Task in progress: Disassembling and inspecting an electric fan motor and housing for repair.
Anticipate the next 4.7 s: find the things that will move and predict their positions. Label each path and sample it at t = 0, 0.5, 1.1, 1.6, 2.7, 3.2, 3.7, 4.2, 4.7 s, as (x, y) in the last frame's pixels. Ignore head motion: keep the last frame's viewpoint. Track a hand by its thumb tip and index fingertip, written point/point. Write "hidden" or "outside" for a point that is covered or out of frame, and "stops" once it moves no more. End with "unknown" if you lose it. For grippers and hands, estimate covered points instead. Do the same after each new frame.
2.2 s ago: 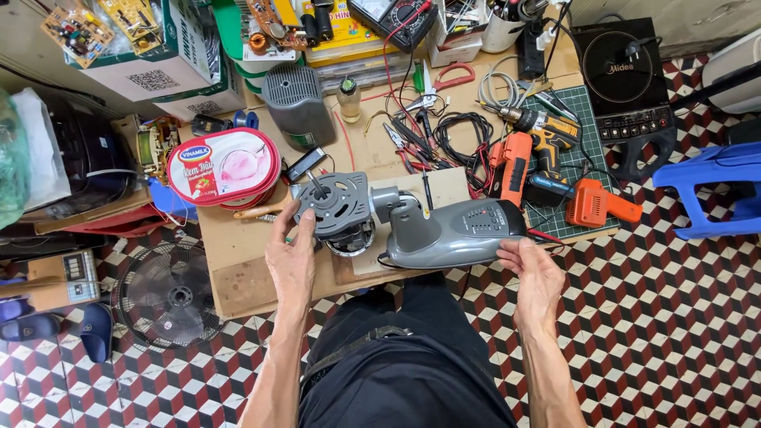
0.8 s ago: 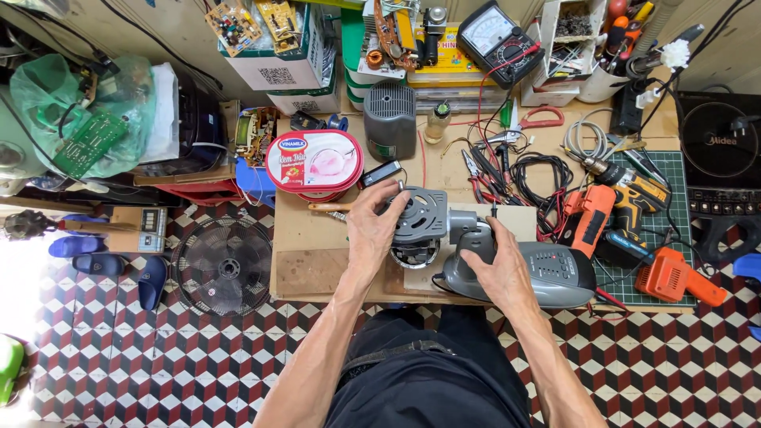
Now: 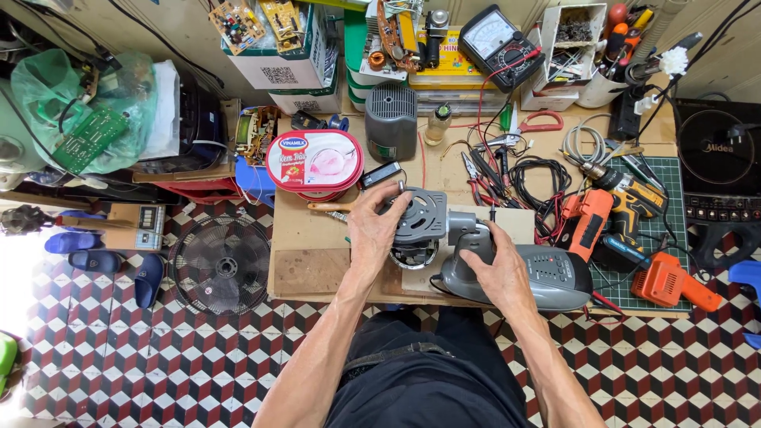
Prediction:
left hand: (408, 197)/(400, 188) (409, 194)/(402, 185) (411, 195)/(402, 189) (413, 195)/(404, 188) (417, 197)/(404, 188) (410, 190)/(404, 182) (407, 196)/(400, 197) (417, 201)/(401, 182) (426, 223)/(391, 187)

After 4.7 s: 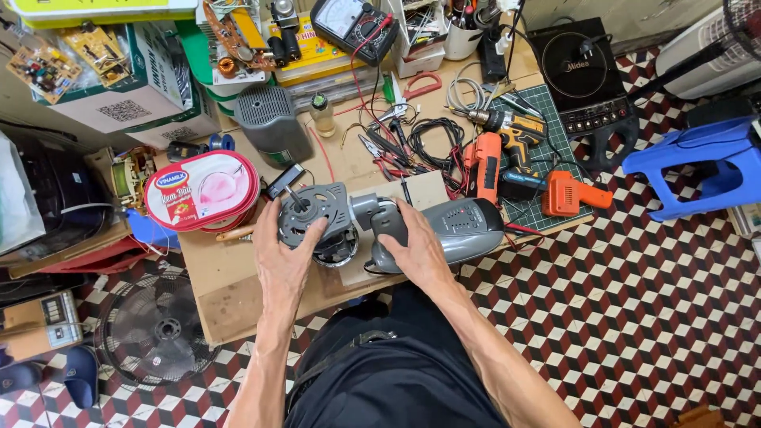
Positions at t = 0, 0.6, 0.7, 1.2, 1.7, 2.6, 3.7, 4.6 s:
left hand: (321, 223)/(275, 199) (322, 235)/(269, 210) (318, 234)/(265, 211) (314, 225)/(258, 222) (317, 207)/(255, 213) (319, 206)/(261, 211) (316, 207)/(256, 214) (288, 181)/(270, 182)
right hand: (381, 238)/(400, 199) (495, 225)/(493, 216) (492, 211)/(492, 204) (472, 186)/(468, 190) (465, 182)/(463, 190) (459, 191)/(457, 191) stops

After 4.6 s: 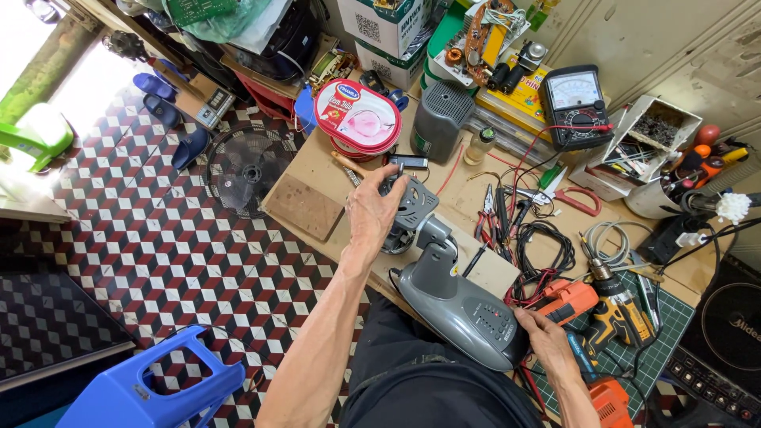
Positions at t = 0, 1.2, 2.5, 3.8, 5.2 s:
left hand: (405, 178)/(395, 167) (406, 178)/(397, 172) (388, 176)/(392, 164) (397, 171)/(399, 162) (403, 178)/(393, 169)

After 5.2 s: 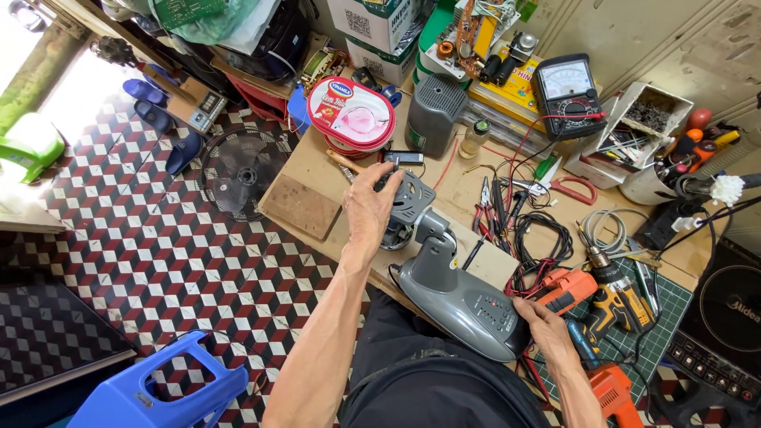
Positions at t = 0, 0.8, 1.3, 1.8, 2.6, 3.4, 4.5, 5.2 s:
gray electric fan body with motor: (435, 259) (434, 261) (436, 260) (435, 259) (436, 261) (440, 259) (449, 262) (453, 260)
left hand: (400, 175)/(389, 166) (399, 173)/(390, 166) (404, 176)/(389, 165) (405, 178)/(390, 162) (401, 173)/(391, 166) (329, 224)/(323, 214) (331, 307)/(338, 311) (308, 359)/(305, 365)
right hand: (519, 302)/(521, 303) (519, 303)/(520, 306) (519, 302)/(521, 305) (521, 302)/(523, 304) (523, 303)/(523, 305) (522, 303)/(524, 305) (540, 321)/(543, 319) (525, 306)/(535, 319)

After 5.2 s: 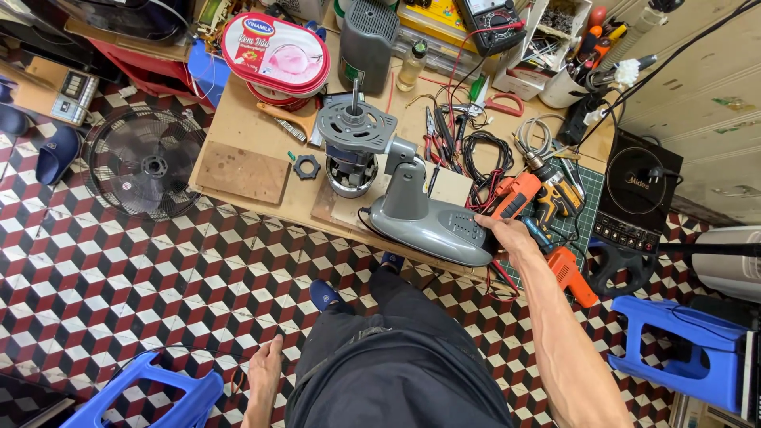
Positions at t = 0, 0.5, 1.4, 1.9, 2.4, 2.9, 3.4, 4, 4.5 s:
left hand: (278, 336)/(276, 344) (290, 310)/(287, 315) (294, 310)/(291, 316) (297, 307)/(292, 312) (304, 305)/(300, 308) (310, 281)/(314, 289) (353, 124)/(328, 103) (358, 106)/(348, 102) (356, 102)/(343, 106)
right hand: (476, 217)/(485, 228) (477, 218)/(485, 228) (477, 219)/(485, 230) (477, 237)/(497, 226) (478, 235)/(498, 223) (495, 197)/(500, 187) (458, 181)/(460, 170) (472, 188)/(474, 181) (457, 189)/(456, 180)

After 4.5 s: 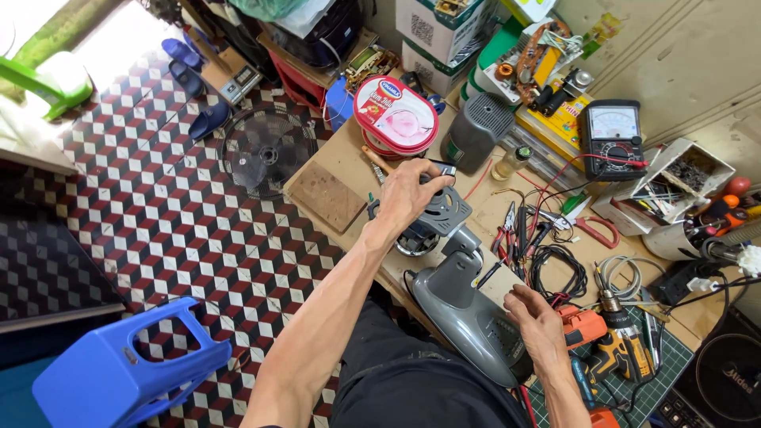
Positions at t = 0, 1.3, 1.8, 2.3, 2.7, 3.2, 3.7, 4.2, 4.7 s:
gray electric fan body with motor: (459, 271) (475, 270) (499, 285) (524, 307) (533, 305) (509, 333) (519, 349) (530, 299) (522, 304)
round metal cup housing: (416, 239) (423, 232) (447, 263) (439, 271) (436, 258) (436, 258) (436, 258) (436, 258) hidden
left hand: (445, 181)/(433, 178) (390, 207)/(395, 185) (414, 248)/(417, 239) (414, 271)/(411, 250) (424, 220)/(430, 207) (407, 259)/(415, 249) (411, 264)/(415, 270) (406, 252)/(406, 259) (410, 265)/(412, 258)
right hand: (510, 298)/(515, 287) (461, 248)/(472, 233) (491, 258)/(495, 243) (548, 268)/(526, 263) (557, 264)/(536, 255) (517, 294)/(501, 303) (498, 296)/(485, 316) (503, 265)/(510, 299) (662, 197)/(636, 209)

